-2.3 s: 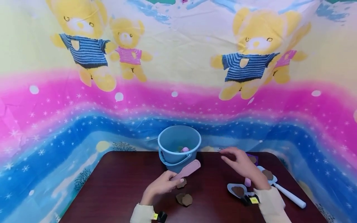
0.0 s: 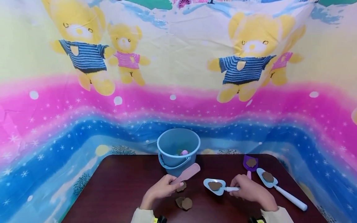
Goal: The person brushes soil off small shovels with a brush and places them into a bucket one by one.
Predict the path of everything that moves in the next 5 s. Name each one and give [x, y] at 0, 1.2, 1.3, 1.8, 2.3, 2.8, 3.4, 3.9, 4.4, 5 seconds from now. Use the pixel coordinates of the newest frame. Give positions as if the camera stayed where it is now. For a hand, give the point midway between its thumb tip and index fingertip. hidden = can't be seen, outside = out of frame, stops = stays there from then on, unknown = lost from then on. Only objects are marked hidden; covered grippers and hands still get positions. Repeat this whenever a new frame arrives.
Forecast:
pink brush: [186, 174] [193, 176] [194, 177] [194, 178] [189, 176] [183, 173] [183, 171] [200, 177] [197, 176] [191, 176]
small light blue shovel with white handle: [221, 188] [200, 179] [200, 178] [203, 178] [205, 178] stops
flat brown soil piece: [215, 185] [189, 174] [189, 173] [191, 173] [193, 174] [196, 175] [193, 174] [188, 174] [188, 173] [188, 169]
left hand: [182, 189] [188, 191] [190, 192] [190, 192] [185, 190] [177, 188] [179, 187] [195, 192] [194, 191] [187, 190]
right hand: [232, 195] [208, 185] [209, 185] [212, 184] [214, 184] stops

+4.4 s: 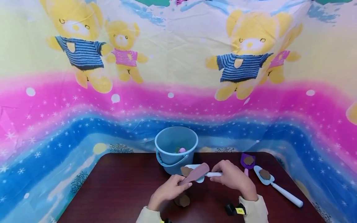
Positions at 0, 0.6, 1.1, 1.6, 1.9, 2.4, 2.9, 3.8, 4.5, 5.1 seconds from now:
pink brush: [195, 174] [189, 173] [185, 172] [180, 172] [176, 169] [174, 171] [182, 168] [195, 173] [187, 172] [180, 169]
flat brown soil piece: [186, 170] [186, 167] [184, 165] [181, 176] [179, 183] stops
left hand: [191, 189] [185, 187] [180, 186] [174, 185] [172, 183] [170, 184] [178, 183] [192, 189] [183, 186] [176, 184]
right hand: [212, 180] [214, 180] [215, 179] [216, 179] [217, 179] [218, 178] [215, 179] [214, 180] [218, 179] [220, 177]

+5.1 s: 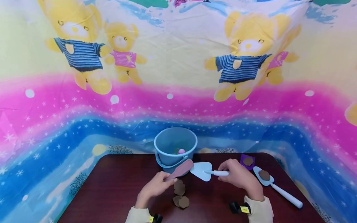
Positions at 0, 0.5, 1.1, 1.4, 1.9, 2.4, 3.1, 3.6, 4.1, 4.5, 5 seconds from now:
pink brush: [180, 170] [177, 168] [175, 167] [176, 166] [185, 168] [194, 172] [188, 170] [183, 168] [183, 165] [187, 167] [192, 169]
small light blue shovel with white handle: [209, 172] [210, 169] [206, 170] [205, 171] [200, 172] [197, 169] [202, 169] [208, 166] [208, 165] [205, 167] [203, 169]
left hand: [175, 185] [174, 183] [172, 181] [172, 181] [183, 184] [191, 188] [186, 186] [180, 183] [180, 181] [183, 183] [189, 186]
right hand: [220, 178] [220, 176] [217, 174] [216, 174] [211, 177] [209, 175] [213, 175] [217, 172] [217, 171] [215, 173] [212, 174]

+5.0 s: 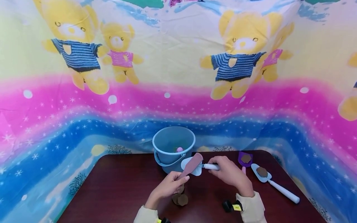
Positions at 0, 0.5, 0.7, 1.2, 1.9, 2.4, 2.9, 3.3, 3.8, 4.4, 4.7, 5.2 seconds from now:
pink brush: [190, 167] [186, 166] [184, 164] [178, 163] [190, 166] [192, 167] [189, 167] [184, 165] [179, 163] [181, 166] [183, 168] [184, 170]
small light blue shovel with white handle: [201, 166] [202, 165] [203, 164] [205, 162] [202, 164] [201, 165] [203, 164] [206, 163] [210, 159] [208, 146] [199, 136] [184, 133]
left hand: [187, 183] [184, 182] [181, 181] [176, 179] [188, 183] [189, 184] [188, 182] [181, 181] [177, 179] [177, 181] [177, 182] [179, 184]
right hand: [210, 171] [212, 170] [213, 169] [215, 168] [212, 169] [211, 170] [213, 169] [215, 169] [220, 164] [216, 153] [208, 143] [193, 137]

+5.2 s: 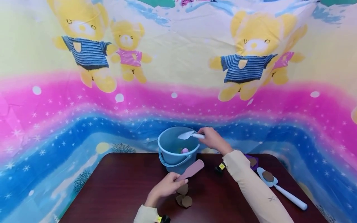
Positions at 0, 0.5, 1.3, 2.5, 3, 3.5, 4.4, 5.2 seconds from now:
pink brush: [190, 171] [192, 174] [190, 174] [191, 176] [188, 171] [186, 167] [182, 165] [183, 165]
small light blue shovel with white handle: [191, 134] [184, 139] [182, 143] [189, 149] stops
flat brown soil piece: [253, 162] [253, 162] [253, 162] [253, 162] [253, 162] [253, 162] [248, 161] [246, 160]
left hand: [184, 186] [186, 187] [184, 188] [186, 189] [182, 185] [182, 182] [180, 179] [181, 179]
right hand: [199, 138] [189, 140] [187, 144] [192, 138] [222, 153] [258, 178] [251, 181] [254, 177]

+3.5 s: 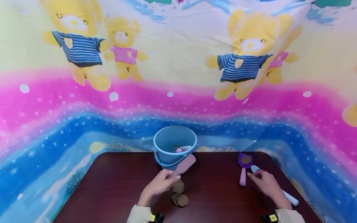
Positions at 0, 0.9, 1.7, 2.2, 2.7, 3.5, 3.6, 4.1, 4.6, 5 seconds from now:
pink brush: [182, 167] [178, 164] [179, 164] [180, 164] [181, 159] [189, 165] [190, 165] [193, 168] [189, 169] [182, 167]
purple shovel with pink handle: [244, 168] [244, 168] [244, 167] [234, 160] [209, 164] [199, 173] [199, 173] [203, 172] [208, 172] [211, 172]
flat brown soil piece: [246, 160] [244, 160] [241, 158] [227, 151] [202, 157] [191, 168] [191, 168] [189, 164] [186, 163] [183, 170]
left hand: [178, 182] [177, 179] [177, 178] [178, 179] [178, 173] [184, 178] [184, 180] [187, 183] [182, 183] [175, 180]
right hand: [253, 177] [246, 179] [249, 176] [241, 167] [219, 169] [206, 176] [206, 176] [208, 175] [212, 177] [216, 177]

